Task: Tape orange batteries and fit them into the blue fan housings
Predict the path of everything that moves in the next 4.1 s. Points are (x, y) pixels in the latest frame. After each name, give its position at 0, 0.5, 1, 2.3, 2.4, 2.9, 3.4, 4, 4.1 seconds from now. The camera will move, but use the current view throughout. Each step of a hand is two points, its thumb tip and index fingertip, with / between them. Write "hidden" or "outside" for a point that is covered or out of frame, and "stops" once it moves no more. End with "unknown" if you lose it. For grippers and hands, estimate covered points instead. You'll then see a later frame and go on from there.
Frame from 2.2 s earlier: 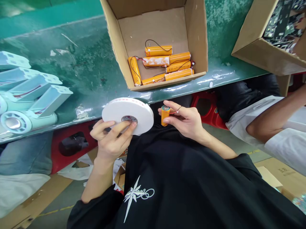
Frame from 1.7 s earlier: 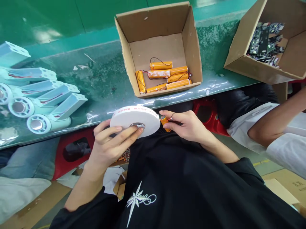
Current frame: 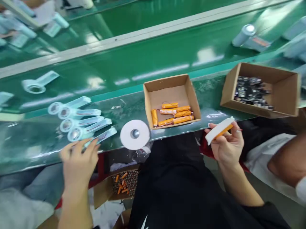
white foam tape roll: (135, 134) (135, 134) (135, 134) (135, 134) (135, 134) (121, 137) (103, 134) (136, 133) (137, 134)
orange battery: (222, 131) (175, 53) (150, 69) hidden hidden (144, 59) stops
orange battery: hidden hidden hidden hidden hidden hidden (167, 111) (158, 121) (158, 124)
light blue fan housing: (98, 139) (144, 75) (146, 74) (153, 52) (155, 50) (166, 35) stops
left hand: (102, 148)/(103, 136) (140, 75)/(140, 76) (144, 68)/(145, 67) (138, 85)/(140, 84) (138, 117)/(139, 112) (125, 148)/(120, 142) (115, 148)/(105, 138) (132, 148)/(140, 136) (132, 149)/(141, 136)
right hand: (219, 137)/(233, 123) (167, 57)/(168, 35) (149, 72)/(148, 68) (163, 64)/(163, 63) (164, 62)/(164, 61) (134, 128)/(140, 121) (164, 111)/(163, 108) (157, 124)/(153, 112) (158, 129)/(152, 118)

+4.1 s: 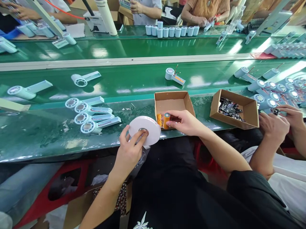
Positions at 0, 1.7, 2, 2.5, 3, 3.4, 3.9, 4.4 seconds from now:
white foam tape roll: (144, 131) (133, 131) (133, 131) (133, 131) (133, 131) (131, 135) (117, 127) (143, 129)
orange battery: (166, 121) (215, 97) (166, 78) (153, 85) (159, 84) (165, 82) (176, 80) (176, 80)
light blue fan housing: (98, 125) (134, 87) (148, 85) (148, 85) (147, 79) (151, 80) (170, 76) (170, 76)
left hand: (138, 143)/(149, 132) (127, 94)/(134, 94) (144, 87)/(146, 87) (148, 80)/(149, 80) (145, 86)/(148, 82) (129, 147)/(131, 137) (127, 138)/(122, 128) (143, 139)/(147, 131)
right hand: (166, 124)/(161, 117) (185, 99)/(188, 78) (162, 77)/(162, 71) (151, 86)/(150, 84) (152, 88)/(153, 87) (154, 85)/(151, 80) (152, 164)/(154, 163) (169, 115)/(166, 108)

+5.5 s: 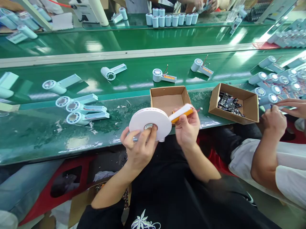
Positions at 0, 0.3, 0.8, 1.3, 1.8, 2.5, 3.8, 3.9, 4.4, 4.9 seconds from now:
white foam tape roll: (150, 125) (135, 127) (127, 123) (127, 123) (127, 123) (127, 123) (125, 131) (114, 130) (133, 133) (135, 133)
orange battery: (182, 115) (250, 86) (219, 105) (172, 67) (146, 78) (150, 78) (172, 72) stops
orange battery: hidden hidden hidden hidden hidden hidden (178, 112) (178, 112) (177, 111) (174, 103)
light blue fan housing: (112, 71) (112, 71) (114, 66) (138, 76) (138, 76) (142, 76) (152, 74) stops
left hand: (156, 135)/(157, 126) (142, 142)/(141, 130) (122, 72)/(117, 68) (136, 83)/(137, 84) (139, 74)/(140, 75) (143, 73)/(144, 74) (121, 141)/(123, 134) (117, 141)/(116, 135) (132, 144)/(133, 137) (133, 144)/(136, 135)
right hand: (177, 116)/(179, 104) (246, 88)/(260, 83) (212, 108)/(231, 101) (171, 69)/(176, 61) (143, 80)/(143, 76) (149, 78)/(149, 78) (139, 162)/(140, 164) (146, 167)/(149, 167) (174, 112)/(172, 110) (174, 106)/(175, 104)

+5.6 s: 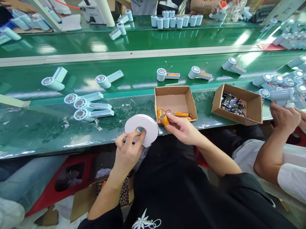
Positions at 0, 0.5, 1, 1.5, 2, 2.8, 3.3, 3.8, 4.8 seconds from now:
white foam tape roll: (142, 130) (142, 126) (138, 126) (137, 125) (137, 125) (146, 124) (130, 123) (121, 124) (149, 129)
orange battery: (165, 122) (166, 120) (246, 82) (226, 108) (149, 81) (157, 80) (161, 80) stops
orange battery: hidden hidden hidden (181, 116) (181, 116) (181, 116) (181, 116) (178, 113) (171, 115)
light blue fan housing: (108, 79) (108, 79) (108, 79) (127, 79) (145, 84) (151, 80) (155, 78) stops
left hand: (138, 142)/(146, 131) (144, 138)/(149, 127) (146, 140)/(143, 128) (126, 81)/(126, 81) (141, 78)/(141, 78) (142, 120)/(143, 115) (122, 137)/(123, 128) (129, 137)/(120, 127) (144, 140)/(153, 131)
right hand: (167, 127)/(160, 115) (164, 125)/(164, 116) (238, 85)/(248, 68) (216, 101)/(233, 90) (146, 78)/(144, 74) unknown

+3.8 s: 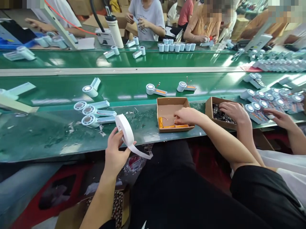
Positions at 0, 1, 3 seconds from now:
white foam tape roll: (125, 130) (151, 135) (139, 131)
orange battery: (178, 121) (173, 122) (189, 95)
light blue fan housing: (91, 88) (91, 88) (139, 90)
left hand: (133, 142)/(127, 131) (147, 144)/(156, 136) (134, 97)/(138, 96)
right hand: (175, 122)/(174, 118) (178, 122)/(170, 120) (186, 100)/(194, 87)

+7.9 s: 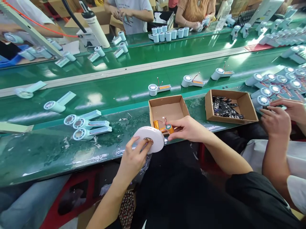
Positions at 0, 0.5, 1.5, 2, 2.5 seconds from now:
white foam tape roll: (149, 139) (150, 136) (155, 144) (155, 146) (161, 164)
orange battery: (170, 129) (168, 135) (178, 128) (185, 126) (225, 101)
left hand: (143, 149)/(151, 142) (144, 146)/(153, 140) (161, 155)/(161, 146) (159, 156)/(161, 149) (156, 171)/(161, 168)
right hand: (168, 140)/(163, 125) (168, 141)/(163, 131) (175, 131)/(181, 118) (181, 130)/(194, 119) (210, 111)/(226, 101)

